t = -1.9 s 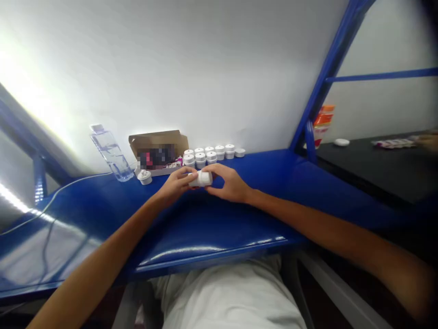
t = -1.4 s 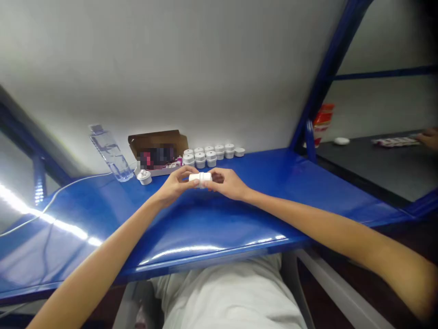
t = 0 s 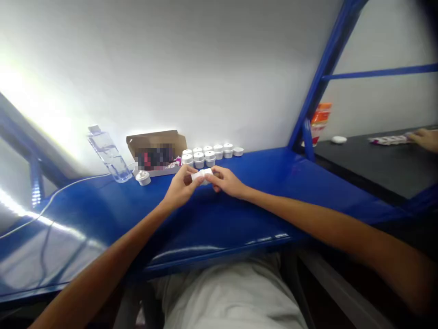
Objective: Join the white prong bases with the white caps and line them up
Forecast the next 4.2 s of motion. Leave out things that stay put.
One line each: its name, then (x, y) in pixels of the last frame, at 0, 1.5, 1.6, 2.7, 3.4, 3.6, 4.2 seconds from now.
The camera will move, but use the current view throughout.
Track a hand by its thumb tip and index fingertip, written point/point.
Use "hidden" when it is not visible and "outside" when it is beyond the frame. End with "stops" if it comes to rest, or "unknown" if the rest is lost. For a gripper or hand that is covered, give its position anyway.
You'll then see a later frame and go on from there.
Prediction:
white prong base: (196, 177) (221, 160) stops
white cap: (207, 174) (221, 153) stops
white prong base: (143, 178) (153, 175) (156, 176) (195, 180) stops
white cap: (238, 152) (242, 156) (242, 157) (205, 176) (206, 177) (206, 179) (207, 183)
left hand: (204, 178)/(197, 175) (159, 181)/(156, 172) (162, 181)/(160, 173) (202, 187)/(196, 174) (201, 176)/(198, 178) (199, 176)/(197, 178) (202, 188)/(197, 177)
right hand: (205, 177)/(207, 179) (239, 163)/(242, 148) (239, 163)/(241, 151) (205, 186)/(201, 174) (204, 182)/(203, 172) (205, 189)/(204, 174) (204, 174)/(204, 185)

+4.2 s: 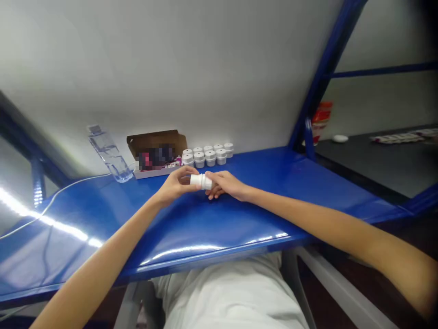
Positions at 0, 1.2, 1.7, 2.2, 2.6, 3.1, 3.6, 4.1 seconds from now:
white cap: (207, 183) (205, 177) (205, 177) (207, 177) (208, 174) (209, 179) (209, 174) (209, 174)
left hand: (202, 187)/(197, 176) (200, 180)/(196, 176) (200, 177)/(198, 175) (207, 188)/(197, 177) (204, 180)/(199, 180) (206, 189)/(203, 172) (203, 181)/(196, 161) (204, 187)/(203, 174)
right hand: (204, 173)/(204, 184) (203, 184)/(202, 175) (204, 187)/(200, 174) (204, 174)/(203, 177) (205, 179)/(203, 173) (207, 169)/(206, 180) (206, 173)/(205, 173) (207, 172)/(208, 170)

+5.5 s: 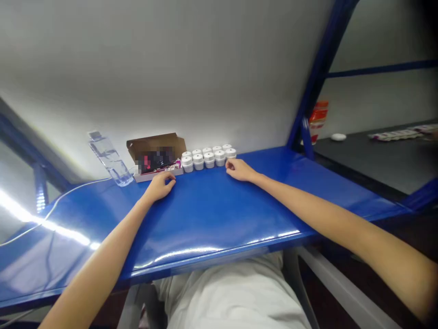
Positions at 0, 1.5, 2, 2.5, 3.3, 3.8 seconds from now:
left hand: (175, 181)/(176, 182) (175, 182)/(178, 181) (176, 182)/(178, 181) (175, 182)/(178, 179) (175, 182)/(177, 168) (175, 182)/(177, 169)
right hand: (229, 171)/(227, 170) (228, 170)/(221, 171) (225, 166)/(220, 156) (219, 176)/(217, 169) stops

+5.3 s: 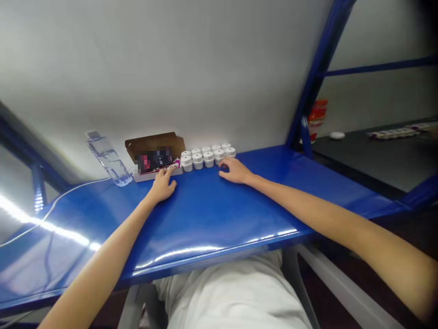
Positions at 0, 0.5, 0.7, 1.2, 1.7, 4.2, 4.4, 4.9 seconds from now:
white prong base: (231, 155) (232, 161) (224, 173) (206, 188) (194, 178) (158, 178) (143, 181) (135, 181)
white cap: (230, 151) (232, 155) (227, 164) (213, 185) (203, 178) (236, 150) stops
white prong base: hidden hidden hidden (227, 153) (227, 153) (233, 166) (230, 176) (228, 176)
white cap: (226, 145) (226, 145) (226, 145) (226, 145) (226, 145) (234, 160) (231, 167) (228, 169)
left hand: (175, 181)/(176, 168) (174, 181)/(176, 168) (180, 180)/(182, 175) (215, 198)/(208, 179) (192, 168)/(191, 180) (164, 180)/(160, 174) (148, 180)/(141, 175) (143, 183)/(132, 174)
right hand: (221, 171)/(220, 168) (229, 164)/(229, 154) (220, 166)/(227, 164) (203, 172)/(208, 190) (204, 184)/(204, 177) (234, 161)/(230, 159) (228, 168)/(226, 167) (224, 177)/(220, 171)

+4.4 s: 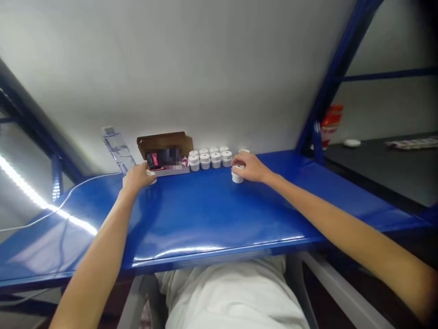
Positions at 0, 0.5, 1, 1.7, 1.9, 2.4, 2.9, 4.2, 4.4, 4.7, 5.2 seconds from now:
white prong base: (237, 177) (235, 177) (235, 177) (214, 190) (204, 179) (185, 168) (198, 180) (158, 176) stops
white cap: (238, 168) (235, 170) (235, 170) (222, 186) (217, 178) (245, 157) (249, 158) hidden hidden (251, 156) (251, 156)
left hand: (156, 176)/(150, 170) (151, 179)/(141, 169) (154, 177)/(141, 168) (222, 198)/(213, 186) (211, 175)/(205, 179) (184, 163)/(187, 166) (202, 183)/(198, 175) (162, 179)/(155, 169) unknown
right hand: (235, 169)/(233, 168) (231, 178)/(227, 172) (231, 177)/(227, 171) (211, 174)/(214, 192) (212, 182)/(211, 178) (242, 161)/(245, 154) (246, 162)/(253, 157) (239, 168)/(239, 161) (238, 169)/(237, 162) (237, 169)/(233, 156) (232, 166)/(228, 154)

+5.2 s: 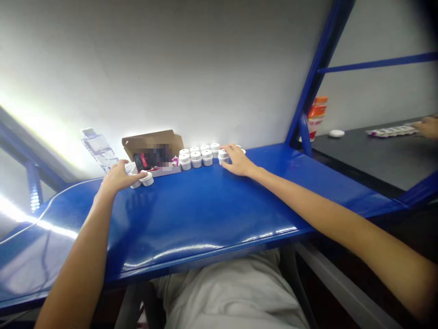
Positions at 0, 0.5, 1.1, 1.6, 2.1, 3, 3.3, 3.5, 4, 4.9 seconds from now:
white prong base: (223, 161) (215, 182) (198, 182) (172, 170) (186, 172) (189, 176) (188, 182) (182, 180) (161, 175) (158, 177)
white cap: (222, 154) (215, 172) (208, 181) (220, 164) (225, 159) (225, 151) stops
white prong base: (207, 161) (207, 161) (207, 161) (207, 161) (207, 161) (207, 161) (207, 161) (207, 161) (207, 161) (200, 188)
white cap: (207, 154) (207, 154) (207, 154) (207, 154) (207, 154) (207, 154) (207, 154) (207, 154) (207, 154) (206, 180)
left hand: (146, 174)/(129, 163) (197, 186)/(193, 173) (207, 185)/(199, 181) (171, 162)/(175, 170) (189, 170)/(188, 171) (193, 183)/(193, 174) (193, 187)/(190, 177) (186, 183)/(183, 175) (160, 177)/(159, 169) (207, 196)/(204, 172)
right hand: (224, 163)/(219, 152) (209, 179)/(209, 172) (204, 177)/(204, 183) (219, 170)/(218, 161) (226, 165)/(229, 161) (220, 169)/(222, 162) (219, 169)/(222, 161) (219, 170)/(222, 161) (220, 169)/(219, 160) (198, 175)/(204, 183)

